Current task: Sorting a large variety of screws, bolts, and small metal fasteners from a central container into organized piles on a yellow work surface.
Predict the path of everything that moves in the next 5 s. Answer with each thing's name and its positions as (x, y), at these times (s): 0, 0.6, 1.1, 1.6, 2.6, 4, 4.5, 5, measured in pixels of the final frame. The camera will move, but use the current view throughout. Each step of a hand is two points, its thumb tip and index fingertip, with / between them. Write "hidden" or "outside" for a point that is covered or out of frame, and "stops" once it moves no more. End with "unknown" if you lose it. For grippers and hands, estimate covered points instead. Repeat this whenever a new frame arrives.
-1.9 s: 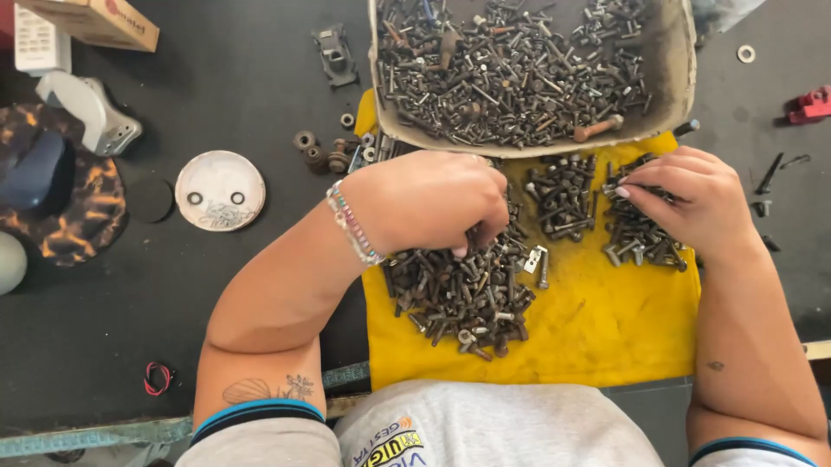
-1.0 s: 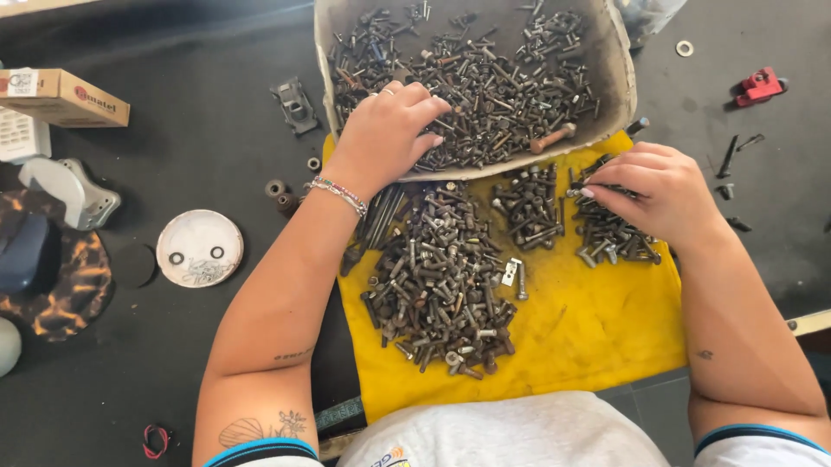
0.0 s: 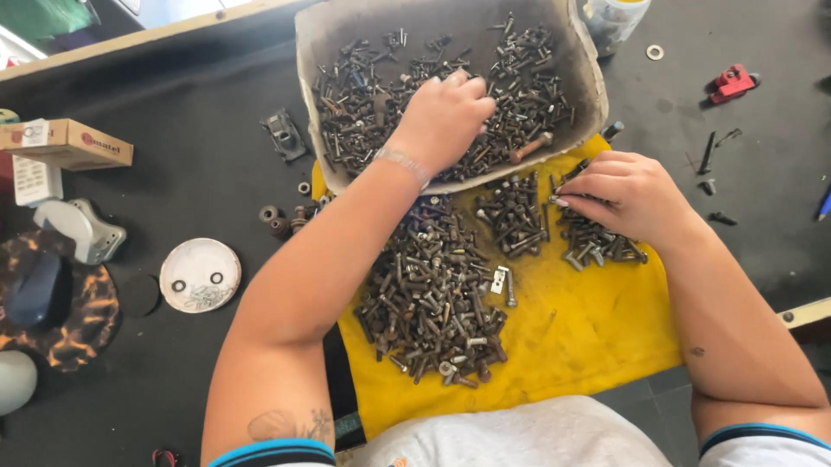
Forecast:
small silver fastener: hidden (471, 116) (386, 188) (329, 210) hidden hidden hidden hidden
left hand: (477, 129)/(477, 120) (479, 117)/(476, 122) (385, 191)/(395, 157) (331, 220)/(330, 201) (375, 170)/(390, 162) (418, 141)/(433, 121) (424, 148)/(429, 121) (436, 150)/(435, 128)
right hand: (561, 204)/(566, 195) (559, 201)/(563, 193) (558, 205)/(560, 197) (560, 209)/(564, 199) (566, 201)/(565, 192) (563, 194)/(560, 188) (512, 134)/(509, 133) (502, 152)/(499, 150)

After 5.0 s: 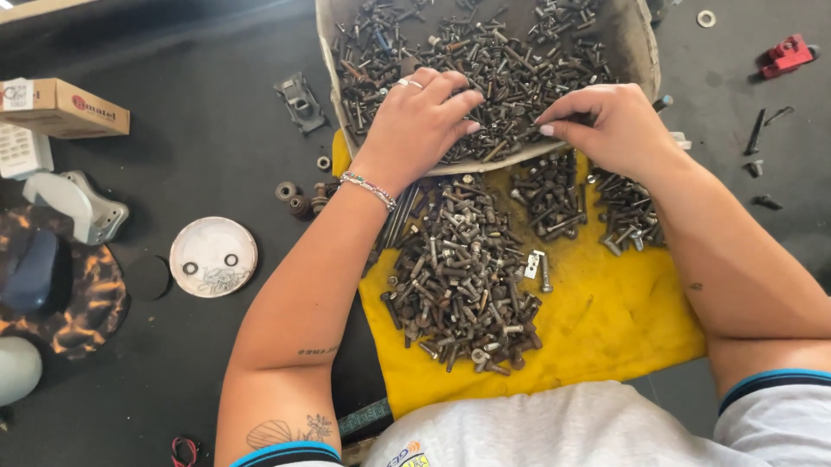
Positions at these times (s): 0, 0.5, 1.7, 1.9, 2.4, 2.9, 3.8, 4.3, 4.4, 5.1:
long brownish bolt: hidden hidden (511, 124) (511, 128) (522, 129) (524, 138) (532, 135) (538, 171) (536, 174) (542, 250)
left hand: (473, 124)/(474, 99) (501, 172)/(476, 148) (496, 122)/(497, 118) (495, 123)/(493, 123) (523, 142)/(511, 115) (518, 140)/(502, 141) (516, 134)/(519, 127) (527, 135)/(509, 108) (528, 136)/(506, 112) (522, 129)/(477, 130)
right hand: (546, 127)/(542, 124) (543, 121)/(540, 119) (527, 129)/(526, 141) (523, 140)/(529, 143) (523, 144)/(527, 127) (529, 149)/(535, 128) (538, 140)/(547, 156) (564, 166)/(551, 153) (562, 178)/(546, 162) (545, 271)/(542, 241)

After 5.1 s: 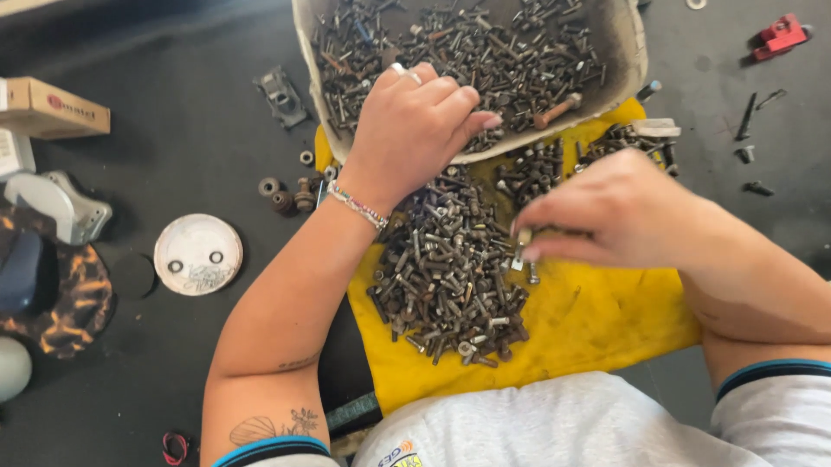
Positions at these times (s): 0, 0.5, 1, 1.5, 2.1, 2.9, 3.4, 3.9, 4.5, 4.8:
left hand: (500, 118)/(456, 120) (493, 112)/(446, 119) (452, 87)/(420, 95) (423, 84)/(416, 80) (423, 82)/(411, 86) (421, 80)/(413, 83) (421, 77)/(416, 77) (423, 75)/(413, 79) (421, 75)/(418, 58) (423, 77)/(421, 53)
right hand: (525, 262)/(523, 232) (477, 306)/(476, 283) (519, 213)/(513, 187) (574, 76)/(558, 57) (590, 88)/(540, 78) (561, 66)/(542, 34) (521, 59)/(528, 47) (528, 51)/(540, 39) (481, 334)/(470, 321) (470, 320)/(465, 316)

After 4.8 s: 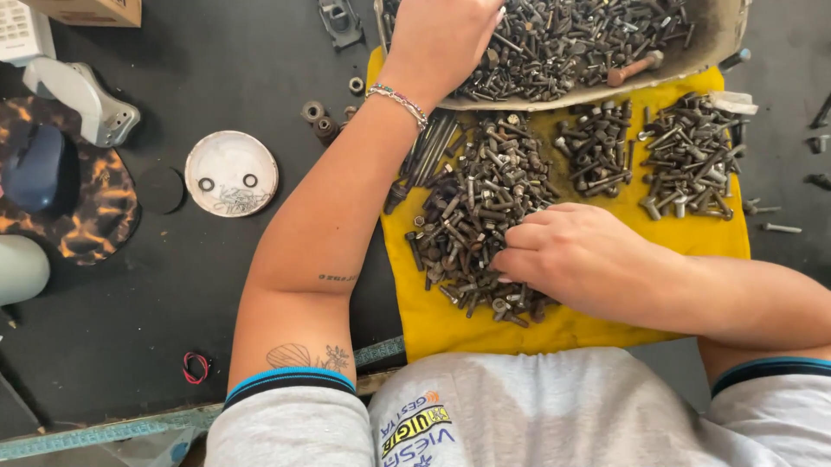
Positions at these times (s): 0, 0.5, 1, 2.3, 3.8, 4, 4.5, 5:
left hand: (499, 6)/outside outside outside outside stops
right hand: (516, 273)/(510, 269) (470, 160)/(464, 155) (498, 80)/(480, 53) (607, 20)/(611, 10) (584, 19)/(560, 16) (560, 55)/(542, 43) (550, 53)/(550, 44) (539, 54)/(556, 39)

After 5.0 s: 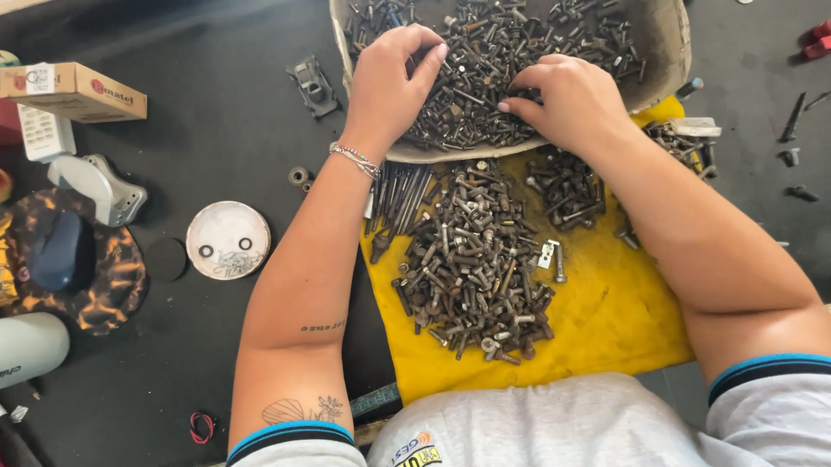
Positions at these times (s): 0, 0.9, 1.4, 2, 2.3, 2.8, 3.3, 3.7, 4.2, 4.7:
short dark screw: (508, 95) (497, 128) hidden hidden hidden hidden hidden hidden hidden hidden
small steel screw: hidden hidden hidden hidden hidden (508, 117) (506, 116) (614, 97) (638, 130) hidden
left hand: (441, 47)/(441, 52) (439, 48)/(440, 54) (442, 52)/(443, 56) (441, 55)/(443, 58) (442, 54)/(443, 57) (442, 53)/(443, 57) (454, 71)/(443, 80) (496, 124)/(497, 116) stops
right hand: (502, 104)/(517, 88) (490, 147)/(495, 142) (461, 315)/(481, 318) (533, 118)/(534, 95) (511, 134)/(511, 115) (511, 126)/(513, 107) (510, 123)/(515, 110) (620, 109)/(624, 95) (636, 138)/(647, 118) (538, 126)/(543, 110)

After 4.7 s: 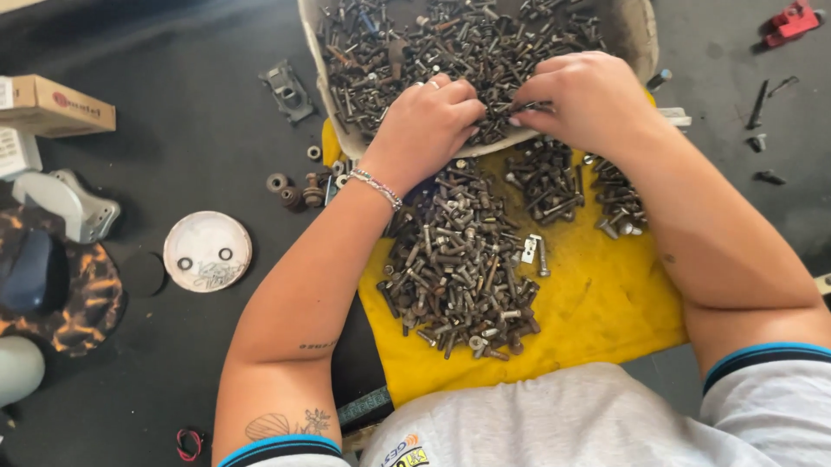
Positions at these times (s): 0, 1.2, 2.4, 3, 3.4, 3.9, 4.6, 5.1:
dark hex-head bolt: hidden hidden hidden hidden (500, 118) (523, 108) hidden hidden
left hand: (474, 125)/(471, 120) (476, 115)/(471, 116) (467, 123)/(456, 121) (469, 135)/(452, 125) (497, 103)/(486, 102) (499, 88)/(497, 86) (457, 114)/(457, 92) (449, 107)/(456, 83)
right hand: (516, 124)/(519, 109) (491, 129)/(490, 115) (506, 122)/(510, 110) (508, 113)/(517, 102) (495, 131)/(510, 116) (527, 120)/(537, 111) (650, 136)/(658, 116) (540, 91)/(544, 76)

